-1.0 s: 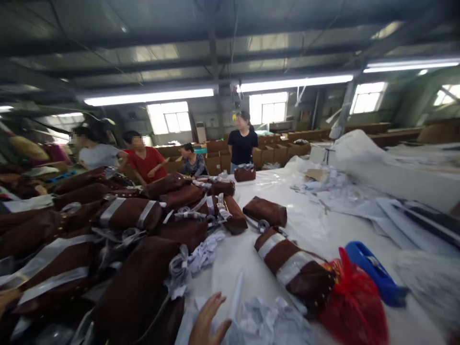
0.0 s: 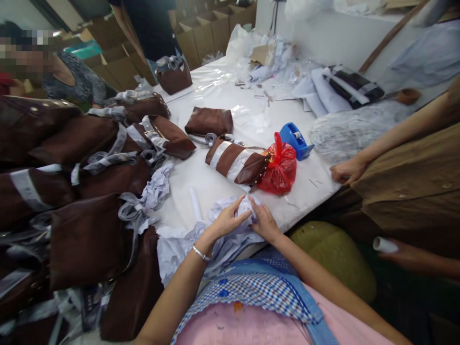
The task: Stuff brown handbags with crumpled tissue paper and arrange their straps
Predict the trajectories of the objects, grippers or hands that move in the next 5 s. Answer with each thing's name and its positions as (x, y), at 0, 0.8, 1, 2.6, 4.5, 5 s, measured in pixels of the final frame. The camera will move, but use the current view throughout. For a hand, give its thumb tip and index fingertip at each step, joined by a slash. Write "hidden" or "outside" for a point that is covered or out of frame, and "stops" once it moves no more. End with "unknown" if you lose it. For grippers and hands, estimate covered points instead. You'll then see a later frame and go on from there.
large crumpled white tissue paper: (212, 240) (213, 222) (208, 227) (259, 222) (206, 239) (213, 231)
left hand: (246, 212)/(243, 196) (259, 202)/(259, 193) (269, 202)/(272, 202) (166, 294)/(172, 265) unknown
right hand: (250, 222)/(250, 198) (272, 207)/(267, 203) (268, 208)/(269, 201) unknown

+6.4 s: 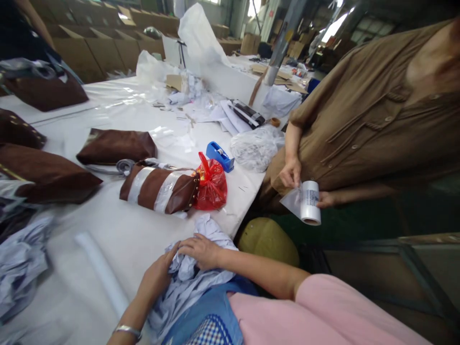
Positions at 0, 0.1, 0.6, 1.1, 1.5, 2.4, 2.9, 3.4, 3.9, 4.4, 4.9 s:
large crumpled white tissue paper: (194, 273) (190, 274) (181, 276) (170, 283) (179, 276) (166, 271) (169, 269) (149, 280) (173, 270) (168, 267) (168, 267)
left hand: (165, 270)/(178, 242) (169, 267)/(174, 239) (158, 296)/(131, 281) (155, 302)/(137, 268) (164, 271)/(164, 247) (153, 279)/(154, 264) (148, 296)/(156, 274) (165, 259)/(166, 254) (176, 262)/(169, 272) (191, 277)/(178, 253) (197, 281)/(192, 262)
right hand: (196, 260)/(178, 252) (196, 261)/(172, 253) (196, 252)/(173, 253) (186, 267)/(161, 258) (197, 245)/(188, 231) (202, 251)/(193, 231) (209, 240)/(198, 224) unknown

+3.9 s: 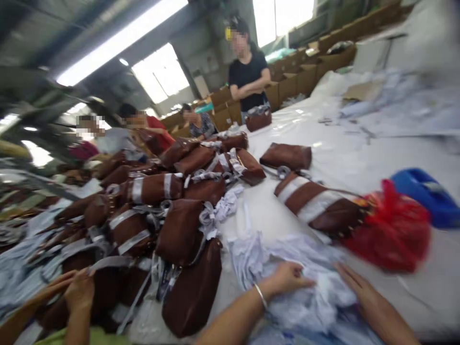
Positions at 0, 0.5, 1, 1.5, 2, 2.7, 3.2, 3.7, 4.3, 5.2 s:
large crumpled white tissue paper: (302, 283) (297, 274) (296, 275) (302, 284) (292, 282) (289, 288) (311, 300) (317, 304) (303, 298) (313, 284)
plain brown handbag with coiled strap: (193, 292) (193, 292) (193, 292) (193, 292) (193, 292) (193, 292) (193, 292) (193, 292) (193, 292) (193, 280)
left hand: (312, 279)/(300, 280) (325, 311)/(312, 272) (335, 325)/(327, 298) (259, 231)/(256, 225) (298, 278)/(302, 261) (235, 260)/(231, 253) (289, 295)/(299, 280) (316, 339)/(307, 285) (295, 294)/(290, 272) (156, 265)/(164, 262)
right hand: (353, 292)/(330, 263) (360, 299)/(337, 265) (358, 298)/(335, 263) (367, 308)/(350, 272) (314, 281)/(310, 249) (350, 304)/(314, 269) (329, 312)/(304, 289) (351, 322)/(312, 279) (317, 301)/(289, 273) (324, 287)/(308, 269)

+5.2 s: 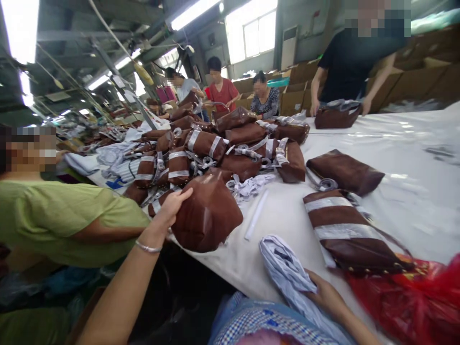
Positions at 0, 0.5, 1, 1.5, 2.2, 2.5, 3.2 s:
large crumpled white tissue paper: (291, 280) (324, 297) (322, 305) (316, 313) (314, 266) (292, 245) (307, 290)
plain brown handbag with coiled strap: (207, 216) (269, 224) (267, 220) (263, 218) (265, 215) (261, 210) (266, 217)
left hand: (192, 191)/(195, 193) (251, 198)/(255, 189) (250, 252)/(258, 243) (255, 232)/(263, 233) (267, 233)/(275, 232) (290, 231)/(293, 225) (257, 228)/(266, 229)
right hand: (299, 287)/(294, 269) (324, 295)/(325, 283) (328, 311)/(334, 300) (313, 305)/(324, 298) (313, 270)/(330, 260) (283, 255)/(311, 241) (314, 275)/(302, 273)

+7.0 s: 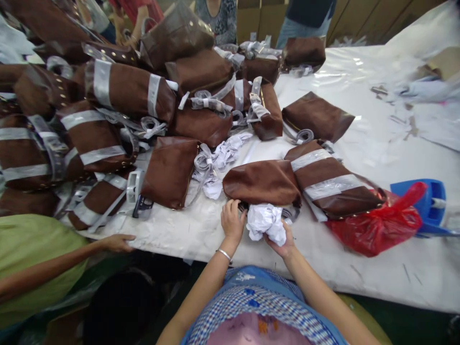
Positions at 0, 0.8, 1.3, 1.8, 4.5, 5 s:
large crumpled white tissue paper: (266, 222) (248, 211) hidden hidden hidden hidden
plain brown handbag with coiled strap: (262, 184) (255, 178) (256, 181) (248, 180) (257, 185) (252, 206)
left hand: (243, 210)/(240, 202) (231, 198)/(235, 188) (235, 213)/(240, 205) (225, 205)/(229, 202) unknown
right hand: (275, 219)/(273, 218) (253, 208)/(253, 201) unknown

